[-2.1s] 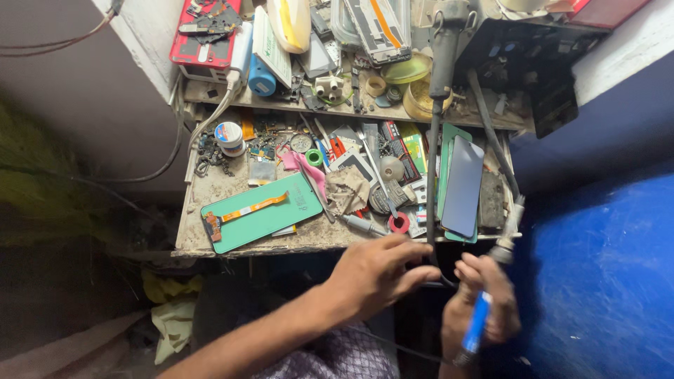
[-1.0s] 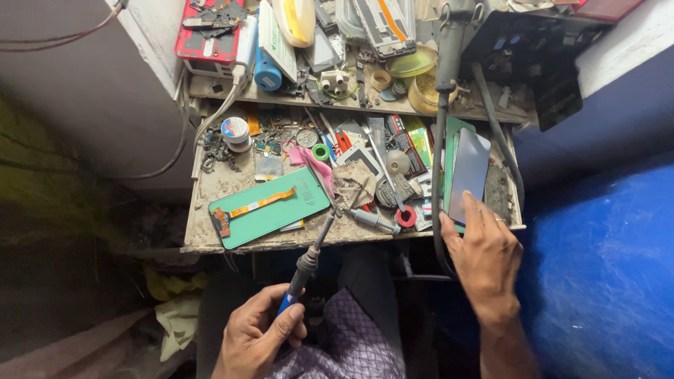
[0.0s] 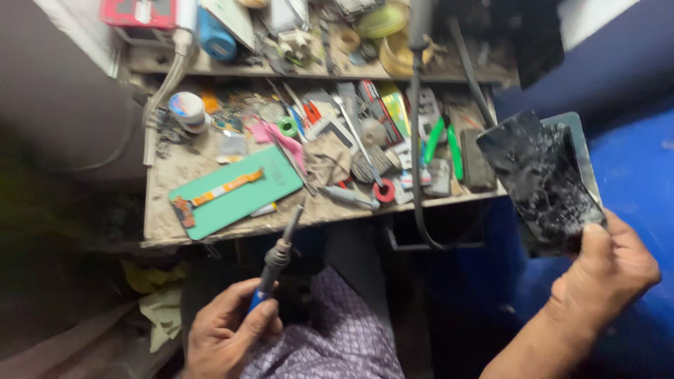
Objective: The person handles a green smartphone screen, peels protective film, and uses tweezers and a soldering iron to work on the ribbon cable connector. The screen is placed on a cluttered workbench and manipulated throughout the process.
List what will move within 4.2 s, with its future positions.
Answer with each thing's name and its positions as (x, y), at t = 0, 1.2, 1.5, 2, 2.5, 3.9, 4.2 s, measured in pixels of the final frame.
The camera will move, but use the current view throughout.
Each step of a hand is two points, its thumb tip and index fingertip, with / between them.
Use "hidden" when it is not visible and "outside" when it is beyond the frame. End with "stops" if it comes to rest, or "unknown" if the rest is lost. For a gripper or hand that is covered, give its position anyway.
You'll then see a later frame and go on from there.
blue soldering iron: (272, 267) (268, 282) (307, 265) (377, 232) (340, 168) (354, 98) (340, 88)
metal tweezers: (297, 168) (297, 168) (297, 168) (297, 168) (297, 168) (303, 116) (305, 111)
left hand: (268, 307)/(271, 285) (265, 323)/(268, 296) (300, 306)/(301, 283) (357, 308)/(332, 265) (210, 258)/(196, 230) (211, 257)/(201, 238) (213, 255)/(203, 235)
right hand: (587, 236)/(594, 211) (479, 221)/(472, 218) (477, 248)/(485, 237) (345, 245)/(358, 236) (314, 184)/(315, 170) (317, 131)/(324, 103) (313, 120)/(311, 99)

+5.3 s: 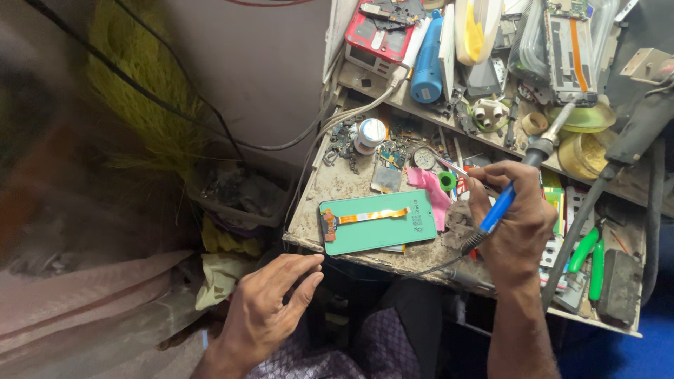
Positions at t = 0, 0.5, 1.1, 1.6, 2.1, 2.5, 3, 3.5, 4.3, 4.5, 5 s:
blue soldering iron: (523, 171) (434, 245) (406, 248) (427, 267) (440, 357) (507, 284) (523, 290) (549, 322) (547, 323) (544, 317) (496, 336)
metal tweezers: (465, 176) (371, 236) (356, 232) (367, 234) (358, 314) (313, 275) (321, 244) (481, 189) (491, 219) stops
green solder wire spool: (447, 181) (447, 181) (447, 181) (447, 181) (447, 181) (447, 181) (447, 181) (447, 181) (449, 168) (460, 168) (277, 224)
left hand: (321, 278)/(319, 256) (332, 262)/(329, 229) (337, 262)/(333, 229) (338, 263)/(334, 229) (364, 320)/(377, 315) (316, 290)/(321, 265) (317, 259)/(316, 238) (481, 209)/(459, 202) (446, 187)/(454, 162) (468, 182)/(480, 143) (314, 214)/(307, 198)
right hand: (470, 180)/(493, 170) (385, 252)/(402, 248) (367, 259)/(370, 251) (381, 268)/(390, 264) (370, 346)/(408, 355) (451, 281)/(471, 273) (464, 276)/(483, 276) (483, 293)/(510, 302) (482, 297)/(510, 307) (477, 293)/(506, 302) (471, 334)/(510, 305)

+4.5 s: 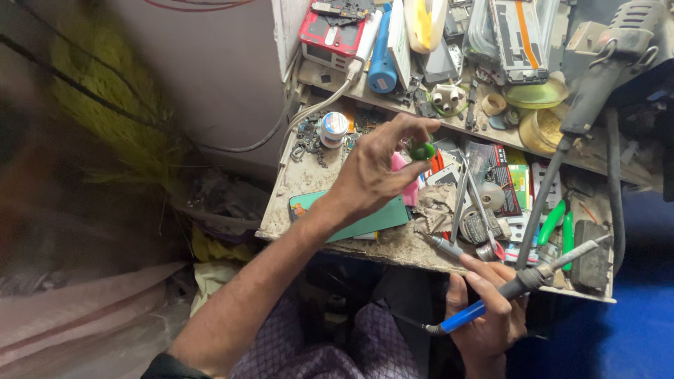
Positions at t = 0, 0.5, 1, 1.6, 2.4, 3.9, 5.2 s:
blue soldering iron: (514, 287) (468, 310) (394, 270) (376, 261) (372, 256) (363, 256) (360, 255)
green solder wire spool: (422, 152) (246, 221) hidden hidden hidden hidden hidden
left hand: (432, 165)/(438, 125) (282, 208)/(275, 193) (287, 223)/(282, 215) (289, 222)/(284, 203) (299, 224)/(291, 220) (302, 218)/(291, 228) (303, 219)/(292, 230)
right hand: (452, 271)/(478, 277) (445, 311)/(480, 279) (393, 280)/(406, 248) (373, 271)/(381, 248) (370, 260)/(380, 241) (363, 258)/(372, 241) (360, 256)/(366, 239)

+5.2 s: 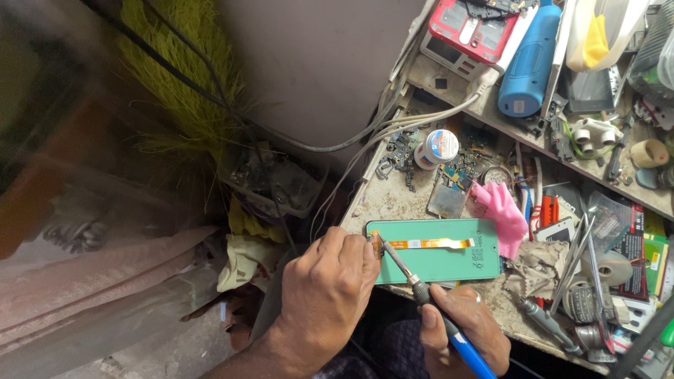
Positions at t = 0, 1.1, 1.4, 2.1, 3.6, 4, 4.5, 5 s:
blue soldering iron: (430, 303) (434, 298) (446, 299) (436, 298) stops
left hand: (370, 247)/(358, 258) (370, 245)/(359, 247) (367, 268)/(361, 255) (391, 339)/(398, 321) (371, 253)/(365, 242) stops
right hand: (429, 304)/(440, 286) (437, 302)/(446, 282) (449, 311)/(458, 282) (419, 315)/(436, 286) (435, 298)/(445, 281) (432, 295)/(441, 281) stops

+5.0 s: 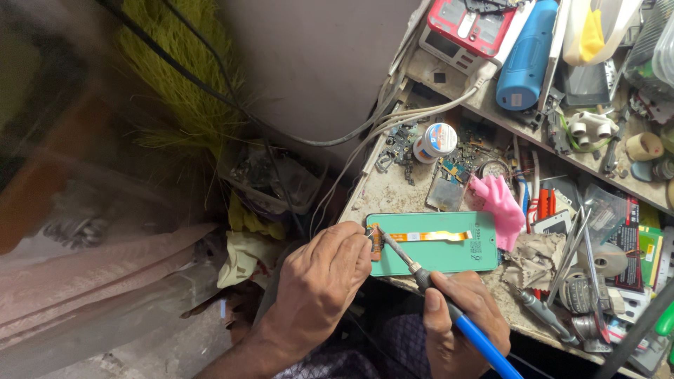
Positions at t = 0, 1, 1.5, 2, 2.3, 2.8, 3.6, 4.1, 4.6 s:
blue soldering iron: (434, 291) (476, 316) (531, 329) outside outside outside outside outside outside
green solder wire spool: hidden (332, 239) (356, 229) hidden hidden hidden (393, 195) (392, 183) (392, 183)
dirty beige rag: (536, 259) (536, 259) (536, 259) (536, 259) (536, 259) (536, 259) (536, 259) (550, 275) (564, 291)
left hand: (369, 247)/(362, 239) (364, 237)/(357, 204) (387, 231)/(389, 219) (446, 324)/(452, 313) (449, 322)/(461, 309) (422, 263)/(426, 244) (417, 215)/(431, 188) (575, 277)/(575, 266) (586, 272)/(605, 262)
right hand: (430, 288)/(440, 272) (479, 317)/(481, 299) (552, 332)/(525, 305) outside outside (548, 373)/(552, 360) (556, 378)/(551, 363) outside (544, 374)/(551, 358)

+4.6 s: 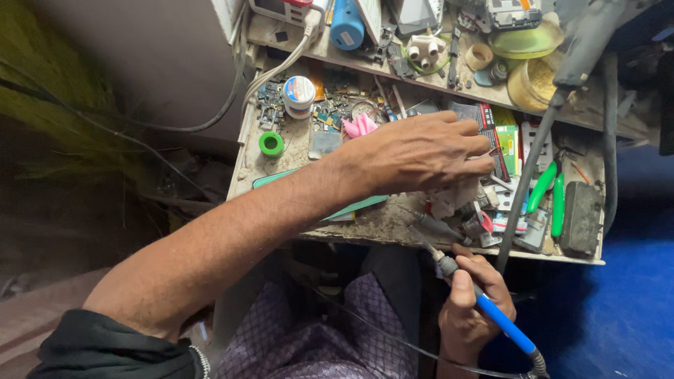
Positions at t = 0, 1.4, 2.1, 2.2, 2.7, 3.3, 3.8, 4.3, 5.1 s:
blue soldering iron: (464, 282) (467, 277) (413, 247) (396, 239) (364, 229) (349, 226) stops
metal tweezers: hidden (157, 149) (200, 197) (203, 197) (213, 198) (201, 197) stops
dirty beige rag: (453, 196) (481, 181) stops
left hand: (466, 174)/(479, 160) (191, 162)/(180, 141) (229, 200)/(223, 187) (235, 199)/(229, 185) (248, 197)/(230, 180) (252, 202)/(178, 179) (252, 202)/(175, 177) (253, 202)/(205, 175) (253, 202)/(190, 175)
right hand: (461, 274)/(466, 260) (463, 264)/(465, 253) (417, 242)/(410, 230) (398, 234)/(393, 223) (357, 221)/(360, 212) (342, 219)/(349, 207) stops

